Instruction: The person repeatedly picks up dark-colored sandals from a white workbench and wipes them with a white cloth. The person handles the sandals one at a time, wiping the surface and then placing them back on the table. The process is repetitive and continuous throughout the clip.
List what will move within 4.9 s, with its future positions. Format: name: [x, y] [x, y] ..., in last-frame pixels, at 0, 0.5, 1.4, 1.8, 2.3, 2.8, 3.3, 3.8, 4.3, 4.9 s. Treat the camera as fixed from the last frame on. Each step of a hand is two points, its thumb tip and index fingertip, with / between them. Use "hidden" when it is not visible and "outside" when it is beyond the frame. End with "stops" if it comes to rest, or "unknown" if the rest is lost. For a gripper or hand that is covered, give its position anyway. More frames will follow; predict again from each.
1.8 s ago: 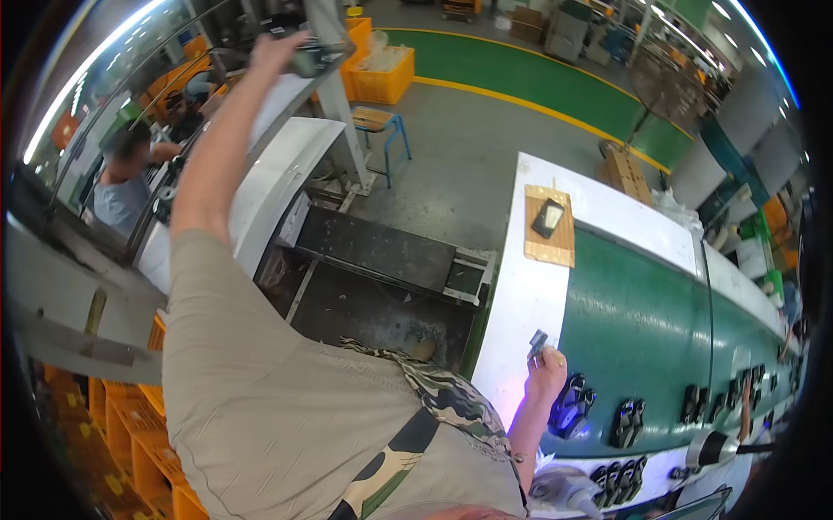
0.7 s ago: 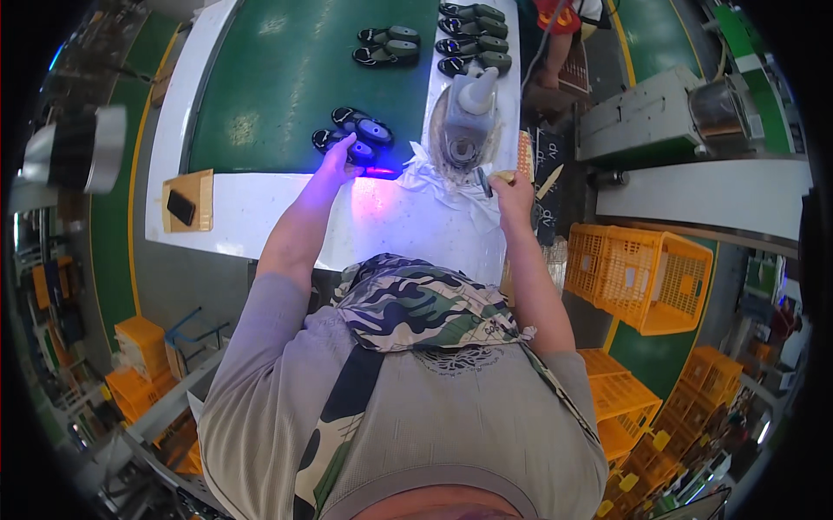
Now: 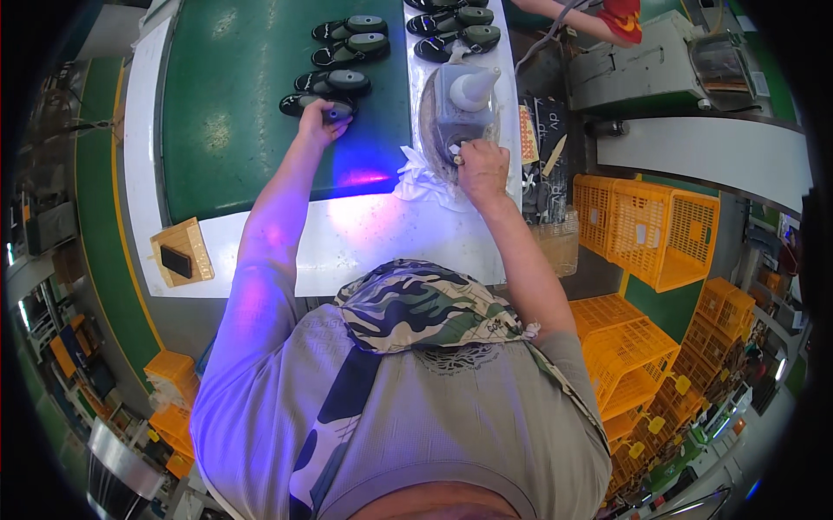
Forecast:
small brush wrapped with white cloth: [458, 153] [464, 146] [424, 161] [336, 180] [288, 239] [280, 221] [273, 222] [292, 261] [314, 273] [365, 282]
black and olive sandal: [316, 108] [300, 166] [288, 372] [283, 418] [261, 393] [272, 368] [273, 402] [271, 412] [300, 412] [361, 375]
left hand: [331, 103]/[337, 103] [320, 167]/[323, 138] [321, 228]/[295, 212] [310, 252]/[282, 246] [293, 247]/[261, 237] [312, 279]/[304, 243] [305, 309]/[307, 255] [279, 303]/[294, 259] [284, 294]/[308, 260] [326, 275]/[352, 260]
right hand: [466, 160]/[465, 157] [469, 151]/[472, 148] [435, 166]/[446, 155] [343, 188]/[358, 176] [302, 246]/[307, 226] [295, 228]/[306, 211] [291, 223]/[299, 209] [301, 262]/[307, 247] [327, 276]/[329, 257] [379, 284]/[385, 265]

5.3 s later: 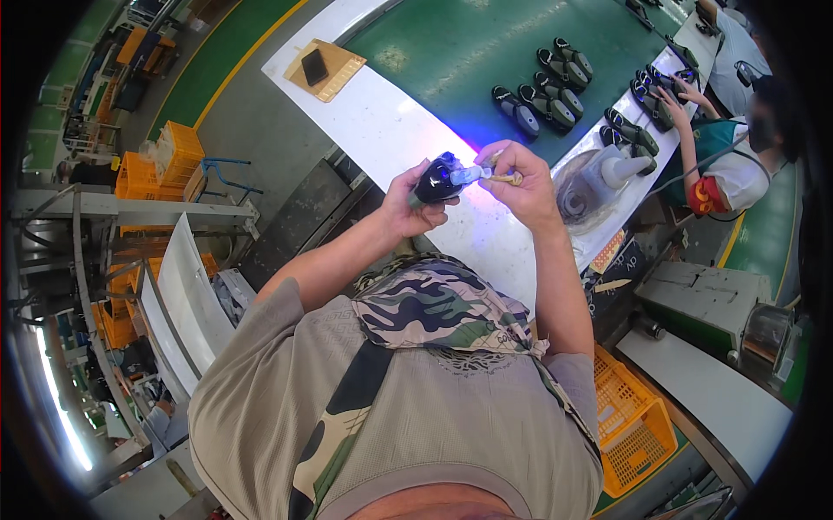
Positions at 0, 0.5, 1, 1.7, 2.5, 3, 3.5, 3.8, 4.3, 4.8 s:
small brush wrapped with white cloth: [475, 174] [405, 145] [338, 138] [346, 138] [530, 217] [560, 268] [565, 206] [573, 213] [567, 131] [514, 93]
black and olive sandal: [437, 181] [366, 153] [152, 167] [64, 260] hidden hidden hidden hidden hidden hidden
black and olive sandal: [515, 112] [515, 112] [515, 112] [515, 112] [515, 112] [505, 129] [525, 111] [527, 102] [482, 95] [431, 105]
left hand: [424, 159]/[453, 170] [342, 148]/[369, 143] [147, 178]/[148, 161] [53, 254]/[51, 263] [431, 95]/[426, 113] [521, 133]/[509, 140] [538, 113]/[534, 119] [522, 120]/[530, 119] [498, 137]/[508, 96] [454, 117]/[459, 83]
right hand: [483, 184]/[502, 178] [407, 147]/[414, 132] [342, 132]/[348, 125] [350, 131]/[357, 126] [542, 217]/[547, 216] [572, 272]/[574, 275] [575, 212]/[579, 217] [584, 218]/[587, 223] [571, 134]/[582, 138] [518, 96]/[531, 96]

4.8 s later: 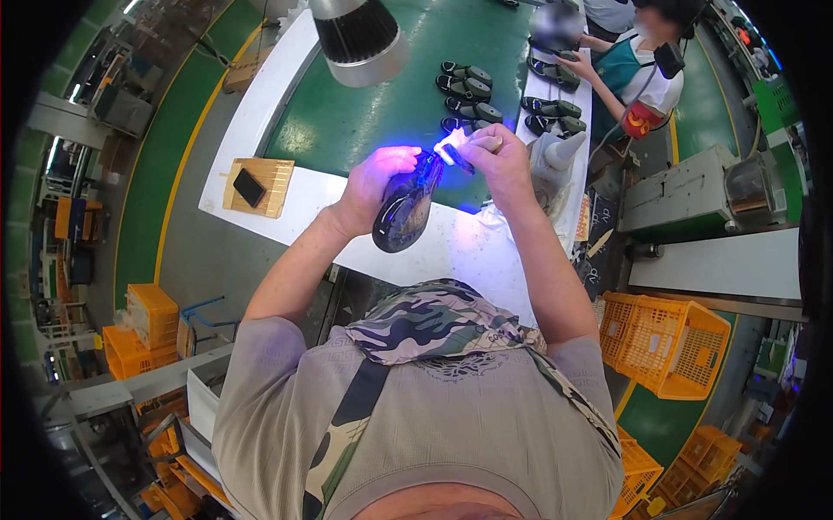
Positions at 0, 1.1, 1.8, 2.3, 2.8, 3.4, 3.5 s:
small brush wrapped with white cloth: [457, 146] [454, 131] [447, 183] [479, 199] [461, 210] [346, 254] [341, 260]
black and olive sandal: [407, 203] [422, 188] [420, 185] [424, 202] [399, 233] [257, 337] [240, 360]
left hand: [416, 192]/[412, 164] [423, 214]/[438, 175] [415, 179]/[427, 165] [403, 192]/[416, 176] [392, 229]/[385, 204] [291, 319]/[260, 309] [269, 341]/[245, 333]
right hand: [462, 148]/[472, 142] [462, 135]/[478, 132] [457, 185]/[467, 177] [485, 204]/[496, 196] [467, 211]/[475, 203] [349, 247]/[352, 238] [343, 251]/[346, 244]

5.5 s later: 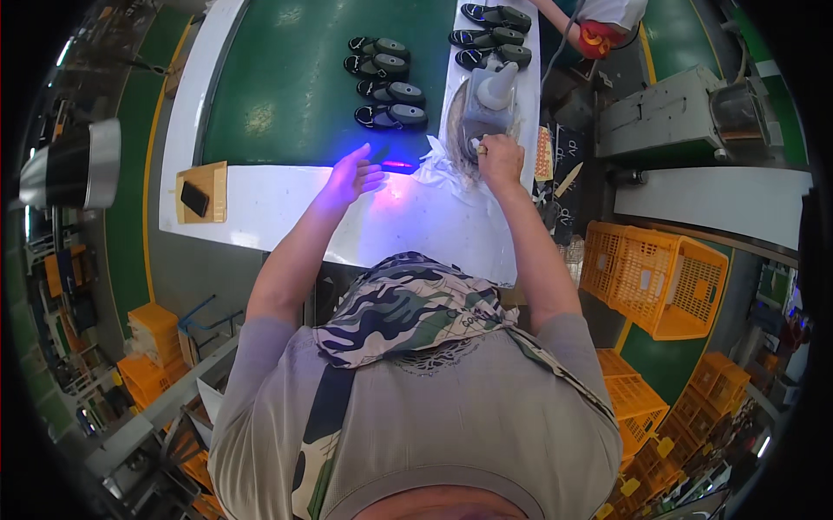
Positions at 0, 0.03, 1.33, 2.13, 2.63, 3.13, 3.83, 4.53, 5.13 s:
small brush wrapped with white cloth: [478, 147] [478, 146] [409, 116] [344, 141] [332, 117] [329, 148] [343, 191] [355, 196] [348, 188]
black and olive sandal: [391, 117] [391, 117] [335, 166] [331, 177] [327, 187] [313, 188] [330, 209] [337, 214] [315, 248]
left hand: [365, 149]/[368, 165] [370, 142]/[373, 161] [360, 159]/[347, 131] [343, 171]/[328, 147] [338, 220]/[350, 172] [315, 199]/[334, 160] [318, 181]/[350, 185] [329, 197]/[359, 190] [299, 235]/[324, 223]
right hand: [486, 148]/[486, 145] [485, 148]/[486, 145] [411, 116]/[424, 110] [347, 141]/[358, 130] [340, 118]/[356, 109] [338, 154]/[351, 143] [355, 191]/[363, 179] [368, 191]/[376, 182] [356, 184]/[366, 172]

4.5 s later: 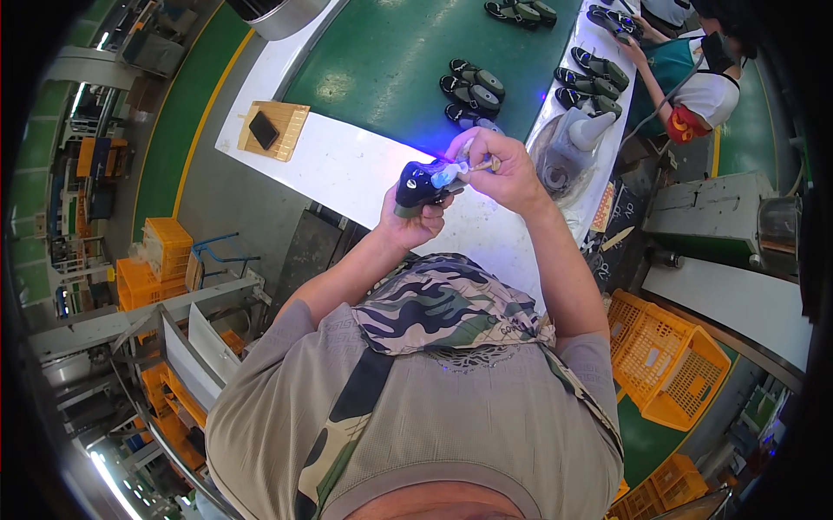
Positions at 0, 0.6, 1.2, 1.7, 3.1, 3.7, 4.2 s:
small brush wrapped with white cloth: [453, 173] [443, 166] [326, 195] [325, 206] [545, 226] [424, 69] [397, 88]
black and olive sandal: [422, 186] [397, 203] [171, 331] [211, 441] hidden hidden hidden
black and olive sandal: [471, 120] [471, 120] [471, 120] [471, 120] [460, 65] [337, 121] [355, 115]
left hand: [414, 169]/[446, 173] [372, 193]/[402, 190] [190, 308]/[190, 300] [227, 427]/[225, 427] [456, 72]/[469, 73] [364, 111]/[355, 86] [377, 107]/[365, 80]
right hand: [466, 173]/[477, 167] [452, 164]/[466, 157] [332, 193]/[337, 182] [331, 200]/[334, 189] [555, 226]/[562, 233] [429, 73]/[443, 67] [405, 89]/[416, 82]

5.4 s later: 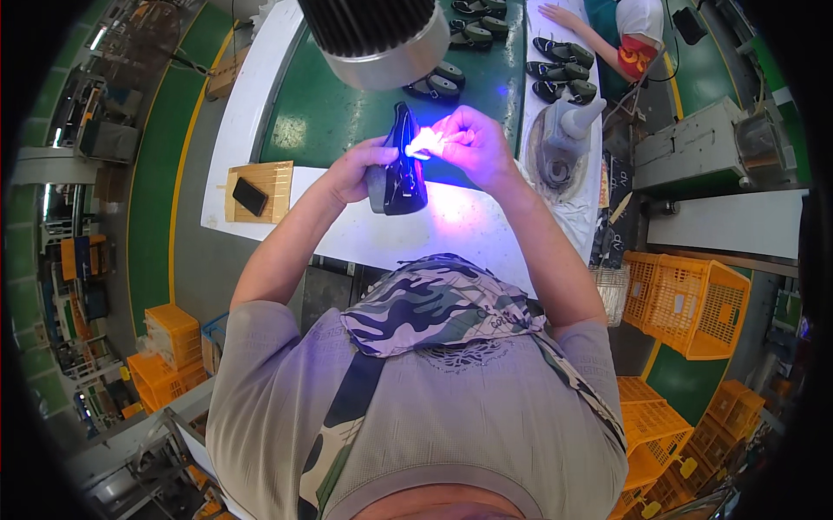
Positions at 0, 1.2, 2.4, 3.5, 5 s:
small brush wrapped with white cloth: [427, 143] [469, 213] [462, 209] [451, 205] [554, 176]
black and olive sandal: [401, 162] [494, 249] [343, 401] hidden hidden
left hand: [394, 151]/[415, 145] [418, 211]/[457, 211] [344, 284]/[360, 267] [186, 474]/[183, 478] [435, 109]/[421, 125]
right hand: [435, 145]/[446, 139] [481, 212]/[493, 204] [467, 207]/[470, 194] [454, 201]/[462, 197] [560, 185]/[558, 184]

